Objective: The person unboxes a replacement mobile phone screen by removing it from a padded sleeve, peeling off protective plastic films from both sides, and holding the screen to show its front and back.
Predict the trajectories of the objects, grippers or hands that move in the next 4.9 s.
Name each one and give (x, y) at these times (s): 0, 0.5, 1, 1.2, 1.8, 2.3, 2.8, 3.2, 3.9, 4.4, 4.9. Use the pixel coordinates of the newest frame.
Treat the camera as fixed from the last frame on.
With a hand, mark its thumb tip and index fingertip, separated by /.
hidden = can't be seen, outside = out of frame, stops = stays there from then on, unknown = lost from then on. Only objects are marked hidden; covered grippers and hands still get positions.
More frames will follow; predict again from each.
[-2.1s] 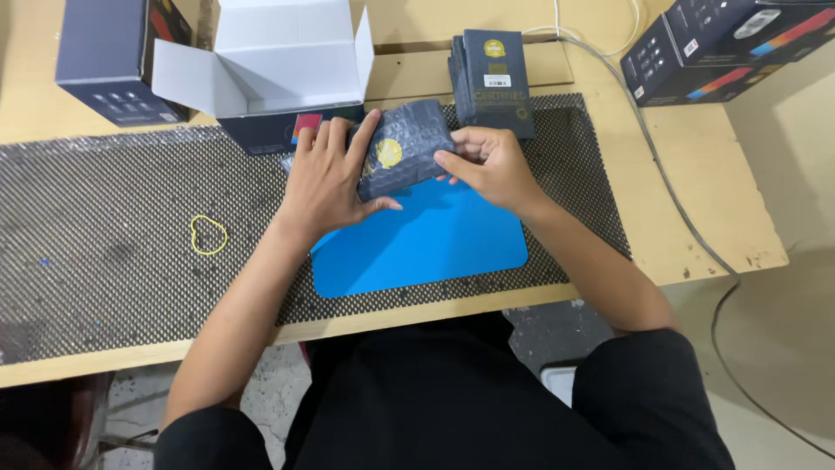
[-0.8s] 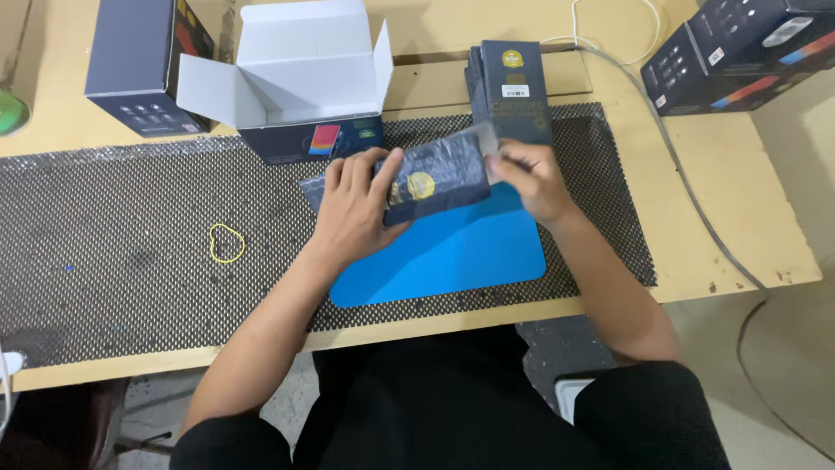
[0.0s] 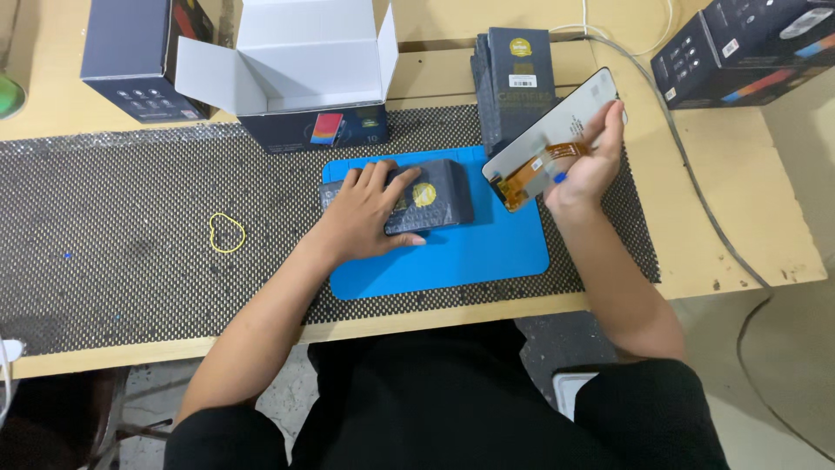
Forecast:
dark padded bubble sleeve with gold seal: (397, 200) (386, 215) stops
phone screen with orange flex cable: (552, 138) (537, 149) (525, 156) (525, 158) (523, 161) (464, 206) (412, 157) (417, 155) (423, 159) (418, 169) (375, 148)
left hand: (422, 253)/(417, 176) (420, 253)/(414, 184) (420, 253)/(413, 188) (418, 254)/(413, 188) (416, 254)/(413, 189) (416, 220)/(427, 185) (398, 187)/(406, 166) (416, 195)/(410, 154) (425, 218)/(415, 163) (416, 207)/(408, 157) (367, 182)/(351, 145)
right hand: (621, 108)/(609, 99) (600, 116)/(584, 111) (575, 111)/(558, 114) (576, 114)/(560, 118) (569, 113)/(551, 122) (484, 164)/(478, 181) (446, 205)/(440, 200) (452, 197)/(457, 157) (445, 201)/(454, 200) (445, 253)/(428, 231) (436, 255)/(416, 237)

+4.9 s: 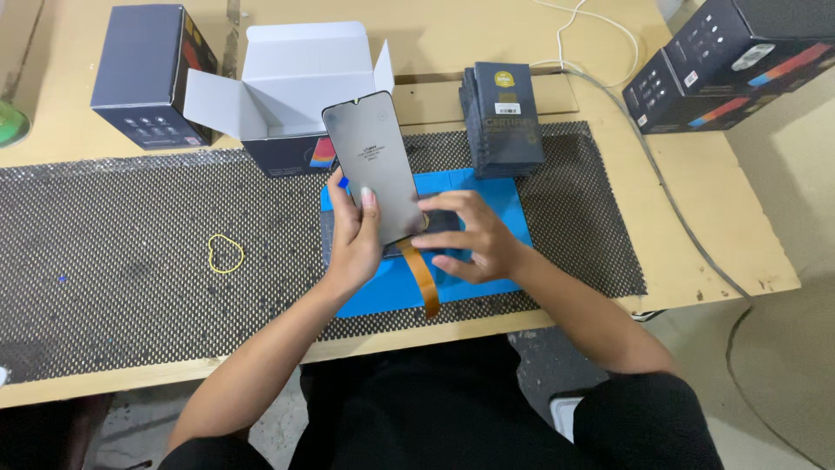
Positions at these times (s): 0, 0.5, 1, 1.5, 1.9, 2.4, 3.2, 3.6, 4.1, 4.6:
phone screen with orange flex cable: (373, 170) (393, 179) (431, 149) (436, 148) (427, 151) (425, 155) (420, 162) stops
left hand: (365, 201)/(350, 167) (390, 213)/(378, 173) (442, 235)/(446, 230) (423, 236)/(441, 255) (428, 248)/(433, 246) (442, 256)/(442, 236) (452, 261)/(450, 246) (447, 263)/(444, 249) (446, 257)/(444, 248) (441, 249)/(441, 245)
right hand: (433, 268)/(414, 252) (428, 233)/(414, 217) (456, 211)/(445, 194) (459, 210)/(450, 193) (450, 216)/(441, 194) (447, 222)/(439, 198) (440, 234)/(435, 208) (435, 236)/(432, 209) (431, 233)/(430, 209) (430, 230)/(428, 206)

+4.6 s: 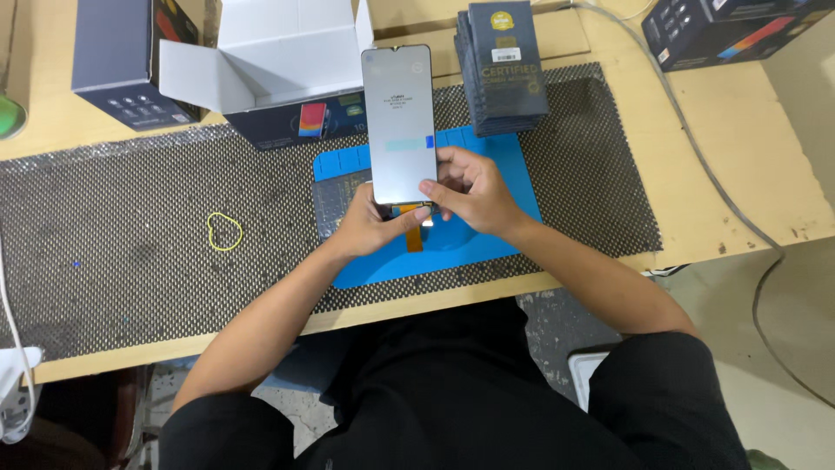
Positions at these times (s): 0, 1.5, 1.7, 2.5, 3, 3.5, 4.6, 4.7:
phone screen with orange flex cable: (401, 125) (407, 117) (413, 113) (418, 108) (416, 112) (400, 110) (387, 113) (387, 117)
left hand: (432, 212)/(433, 208) (427, 206)/(428, 201) (431, 203)/(433, 199) (419, 203)/(438, 224) (415, 202)/(435, 216) (401, 197)/(409, 225) (387, 191)/(375, 221) (387, 193)/(379, 222)
right hand: (423, 193)/(420, 168) (429, 185)/(423, 162) (432, 185)/(427, 161) (443, 179)/(436, 155) (442, 180)/(435, 154) (427, 171)/(420, 151) (410, 175)/(401, 158) (408, 176)/(401, 158)

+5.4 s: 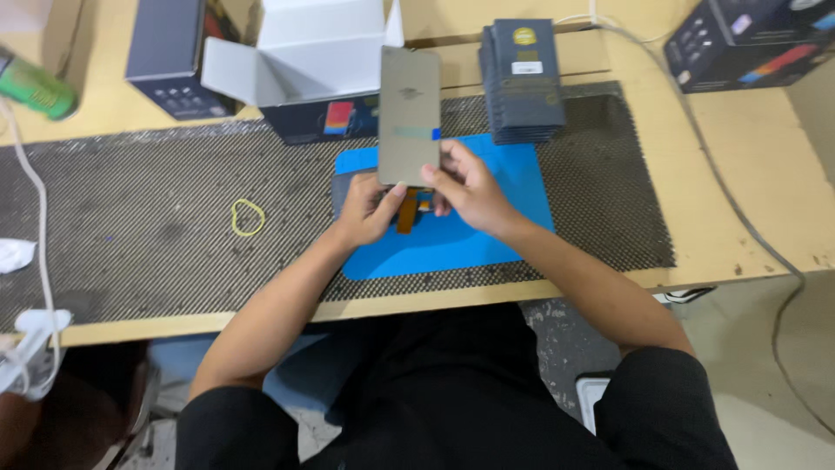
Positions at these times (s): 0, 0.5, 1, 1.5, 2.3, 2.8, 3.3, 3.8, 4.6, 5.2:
phone screen with orange flex cable: (410, 117) (403, 116) (407, 117) (397, 120) (413, 108) (426, 103) (421, 110) (419, 124) (417, 109) (413, 102)
left hand: (406, 188)/(390, 217) (408, 185)/(396, 218) (408, 191)/(395, 221) (401, 189)/(390, 221) (415, 177)/(405, 214) (423, 195)/(434, 228) (434, 198)/(434, 234) (442, 206)/(443, 219) (444, 188)/(431, 223) (430, 190)/(426, 216)
right hand: (428, 176)/(423, 162) (429, 172)/(423, 158) (430, 173)/(424, 155) (424, 173)/(417, 158) (432, 168)/(426, 151) (448, 169)/(442, 151) (446, 171)/(441, 151) (444, 174)/(440, 162) (437, 175)/(436, 157) (432, 162)/(426, 144)

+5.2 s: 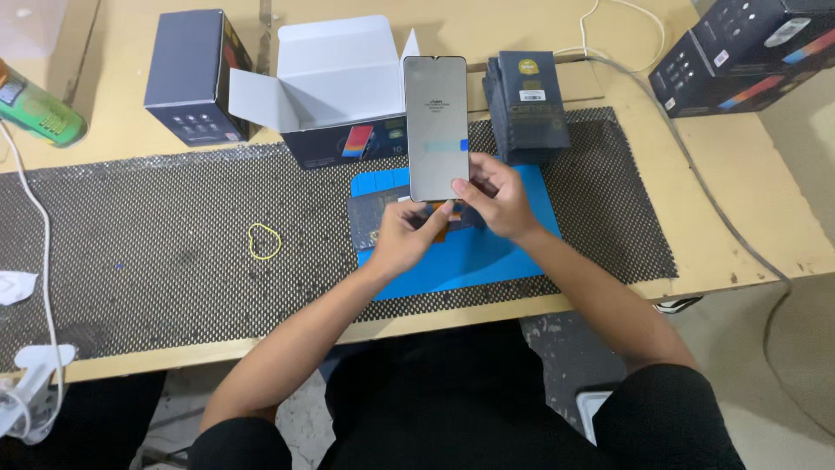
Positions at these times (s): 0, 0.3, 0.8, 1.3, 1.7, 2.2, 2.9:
phone screen with orange flex cable: (437, 128) (446, 127) (449, 137) (445, 136) (448, 136) (468, 117) (504, 103)
left hand: (454, 210)/(450, 235) (444, 214)/(457, 237) (463, 215)/(457, 246) (467, 226)/(467, 226) (462, 224)/(461, 209) (465, 215)/(466, 213) (491, 259)/(487, 224)
right hand: (455, 183)/(448, 166) (466, 184)/(461, 164) (465, 195)/(458, 173) (463, 203)/(460, 180) (463, 199)/(460, 179) (473, 179)/(475, 161) (516, 153)/(511, 134)

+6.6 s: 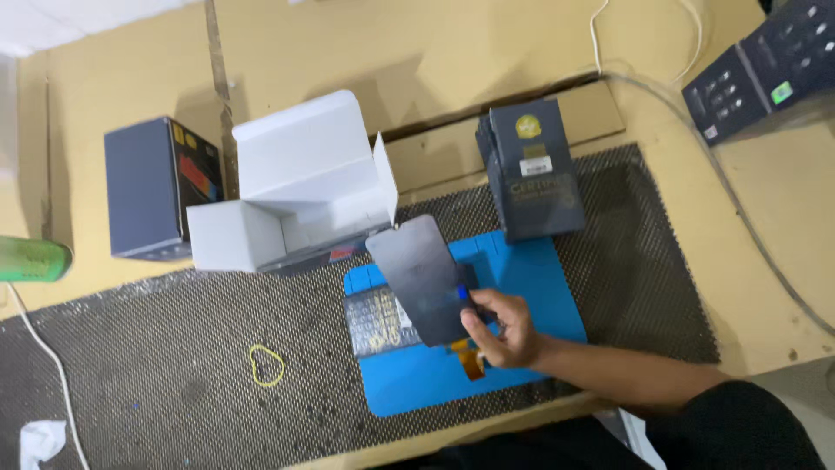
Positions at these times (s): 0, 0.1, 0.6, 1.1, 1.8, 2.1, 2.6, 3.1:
phone screen with orange flex cable: (425, 281) (410, 280) (453, 233) (461, 205) (418, 207) (431, 201) (429, 221) (429, 221)
right hand: (466, 323)/(459, 319) (458, 318)/(451, 316) (498, 288)/(489, 283) (507, 260)/(499, 252) (452, 275)/(449, 256) (453, 266)/(451, 251) (457, 276)/(455, 260) (461, 276)/(459, 265)

